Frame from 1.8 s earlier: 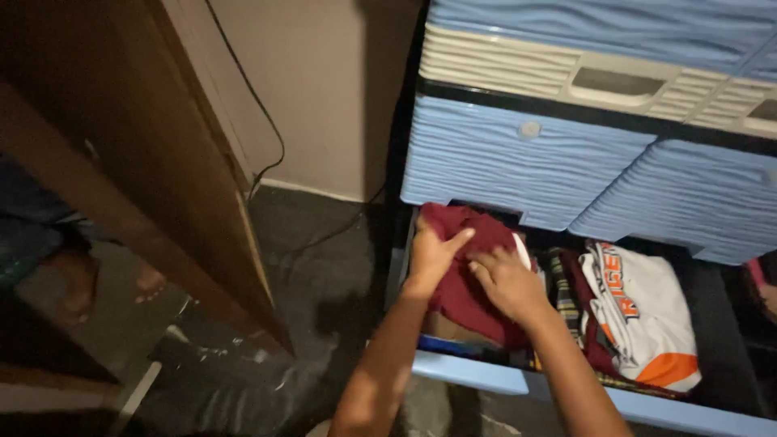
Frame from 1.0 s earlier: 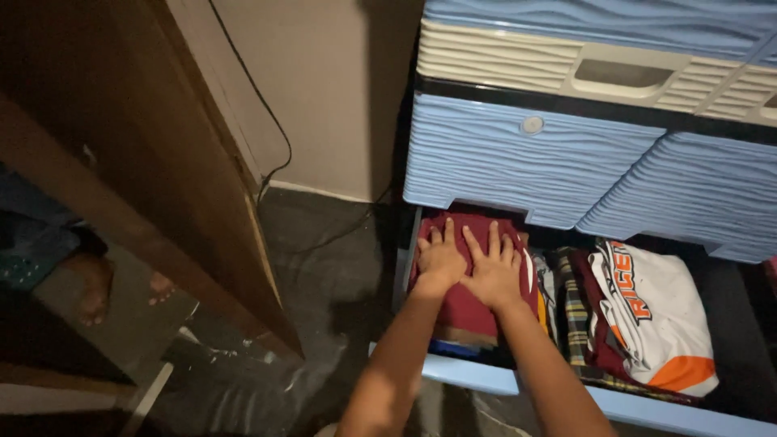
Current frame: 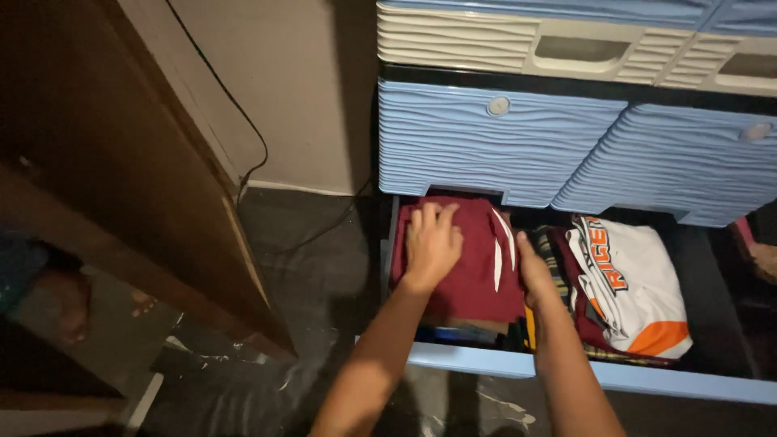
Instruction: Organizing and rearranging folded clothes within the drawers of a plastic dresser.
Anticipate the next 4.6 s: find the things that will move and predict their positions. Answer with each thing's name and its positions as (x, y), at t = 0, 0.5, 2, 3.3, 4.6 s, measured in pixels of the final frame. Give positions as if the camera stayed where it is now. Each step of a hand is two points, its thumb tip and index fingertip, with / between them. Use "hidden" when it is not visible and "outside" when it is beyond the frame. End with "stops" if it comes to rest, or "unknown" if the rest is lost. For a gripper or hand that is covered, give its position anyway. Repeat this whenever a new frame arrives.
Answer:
maroon shorts with white stripes: (459, 259) (450, 254) (420, 235) (460, 257) (460, 262)
folded brown garment: (480, 324) (480, 324) (471, 246) (484, 319) (484, 319)
left hand: (456, 232)/(455, 207) (495, 263)/(478, 215) (455, 236)/(460, 212) (462, 218)/(470, 210) (468, 231)/(452, 209)
right hand: (513, 227)/(509, 250) (507, 237)/(498, 239) (503, 241)/(504, 250) (491, 251)/(495, 253) (486, 261)/(493, 255)

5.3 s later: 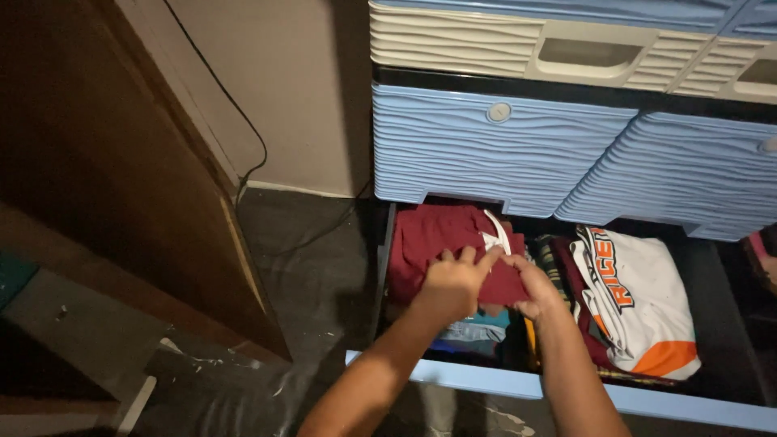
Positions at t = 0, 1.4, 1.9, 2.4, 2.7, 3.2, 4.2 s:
maroon shorts with white stripes: (452, 255) (446, 230) (440, 225) (440, 223) (459, 266) (448, 241) (450, 270)
folded brown garment: hidden (472, 254) (466, 254) (465, 254) (463, 312) stops
left hand: (488, 315)/(499, 249) (475, 245)/(457, 229) (459, 235)/(452, 233) (461, 236)/(453, 233) (469, 232)/(472, 222) (469, 228)/(465, 221) (477, 295)/(453, 229)
right hand: (500, 255)/(499, 265) (506, 241)/(494, 255) (488, 280)/(490, 268) (525, 237)/(502, 250) (508, 236)/(495, 250) (518, 241)/(497, 249) (476, 275)/(486, 244)

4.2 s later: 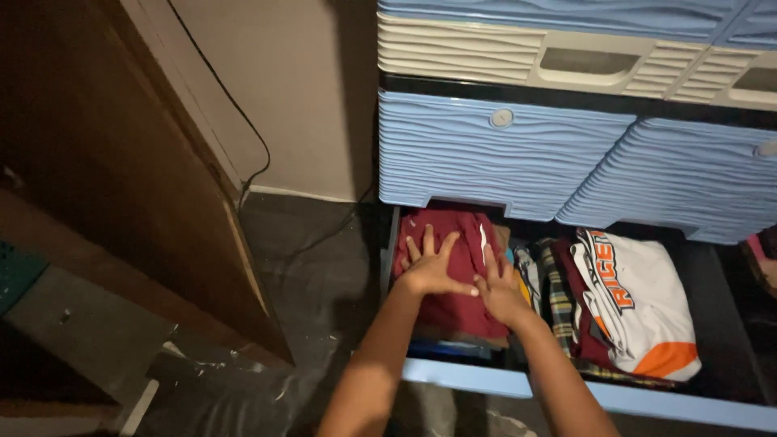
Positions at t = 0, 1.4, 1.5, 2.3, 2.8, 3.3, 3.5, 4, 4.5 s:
white and orange jersey: (639, 302) (692, 280) (688, 280) (646, 307) (640, 297) (655, 290) (663, 297) (667, 297) (670, 305)
maroon and white garment: (583, 306) (620, 294) (617, 294) (588, 314) (587, 312) (621, 299) (630, 306) stops
yellow and black plaid garment: (557, 297) (557, 297) (557, 297) (557, 297) (557, 297) (606, 302) (632, 296) (628, 291) (621, 300)
left hand: (478, 296)/(455, 232) (557, 286)/(543, 285) (555, 278)/(530, 263) (599, 304)/(572, 295) (591, 300)/(571, 285) (553, 293)/(546, 282) (601, 313)/(584, 282) (607, 339)/(601, 292) (552, 319)/(548, 323)
right hand: (477, 277)/(487, 247) (648, 290)/(657, 302) (646, 288)/(654, 300) (596, 274)/(595, 236) (588, 273)/(599, 248) (624, 270)/(638, 252) (628, 277)/(652, 261) (597, 262)/(638, 256) (607, 279)/(649, 263)

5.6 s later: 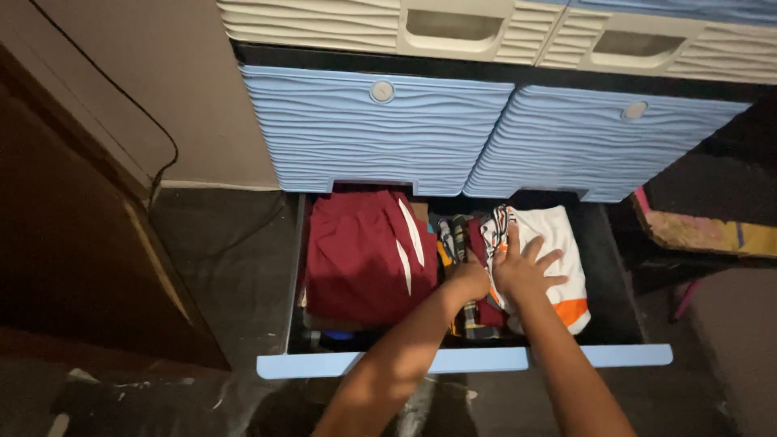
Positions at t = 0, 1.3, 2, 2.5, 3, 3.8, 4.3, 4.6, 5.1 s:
wide blue plastic drawer: (469, 361) (469, 361) (476, 342) (456, 238) (430, 211) stops
wide blue plastic drawer: hidden hidden hidden (433, 284) (428, 280) (459, 364) (456, 386) (451, 365) (451, 365)
left hand: (482, 275)/(468, 250) (394, 263)/(374, 225) (404, 348)/(400, 315) (399, 229)/(400, 192) (398, 202)/(418, 185) (404, 208)/(415, 184) (405, 205)/(414, 182) (407, 262)/(416, 247) (365, 337)/(356, 314)
right hand: (503, 250)/(515, 228) (407, 264)/(414, 232) (487, 351)/(562, 340) (472, 248)/(526, 230) (448, 279)/(449, 276) (403, 360)/(404, 357) (392, 410)/(387, 403) (377, 383)/(369, 394) (444, 342)/(456, 302)

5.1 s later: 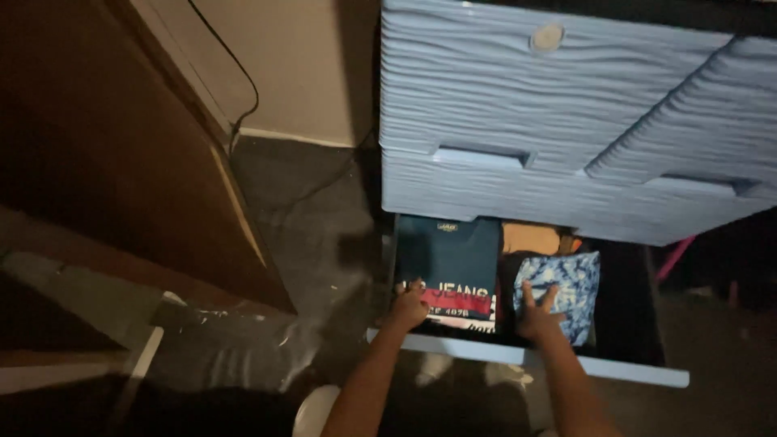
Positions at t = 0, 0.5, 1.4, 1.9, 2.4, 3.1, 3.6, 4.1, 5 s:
dark teal printed T-shirt: (447, 267) (444, 261) (448, 265) (447, 263) (444, 247) (446, 259) (450, 250) (438, 259) (438, 259)
blue tie-dye shorts: (557, 296) (557, 296) (557, 296) (557, 296) (557, 296) (557, 296) (557, 296) (555, 275) (533, 263)
left hand: (427, 304)/(421, 280) (429, 286)/(423, 287) (429, 310)/(421, 306) (411, 268)/(414, 280) (450, 268)/(444, 268) (433, 264)/(409, 245) (439, 261)/(428, 247) (457, 291)/(460, 251) (459, 298)/(454, 237)
right hand: (509, 322)/(526, 283) (456, 303)/(478, 268) (445, 309)/(437, 283) (430, 311)/(435, 270) (444, 272)/(441, 255) (450, 294)/(470, 263) (454, 278)/(454, 266) (519, 292)/(548, 261) (562, 264)/(603, 253)

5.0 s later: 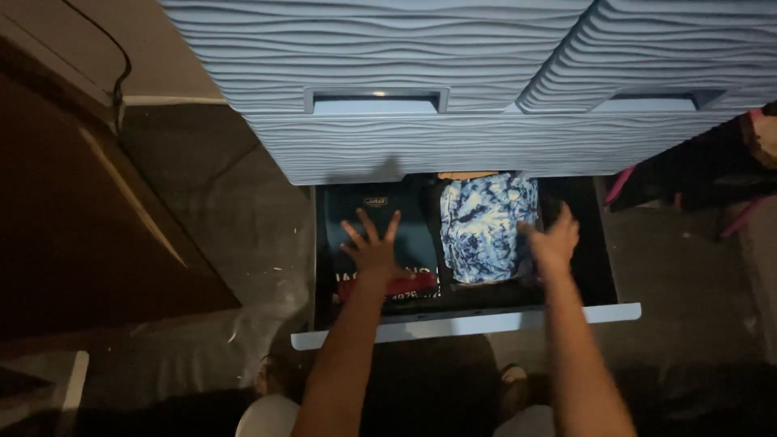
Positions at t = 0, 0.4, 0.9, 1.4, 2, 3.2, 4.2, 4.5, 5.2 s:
dark teal printed T-shirt: (381, 240) (381, 240) (381, 240) (381, 240) (381, 240) (364, 238) (377, 243) (366, 240) (366, 240)
blue tie-dye shorts: (489, 228) (483, 228) (526, 239) (527, 233) (522, 233) (527, 228) stops
left hand: (412, 279)/(397, 212) (410, 274)/(399, 210) (410, 274)/(398, 208) (410, 273)/(397, 209) (409, 273)/(397, 210) (402, 243)/(394, 214) (452, 266)/(441, 249) (438, 268)/(425, 259) (430, 273)/(422, 250)
right hand: (520, 225)/(563, 205) (481, 232)/(507, 226) (529, 246)/(545, 242) (550, 229)/(577, 203) (472, 234)/(516, 199) (481, 227)/(518, 193) stops

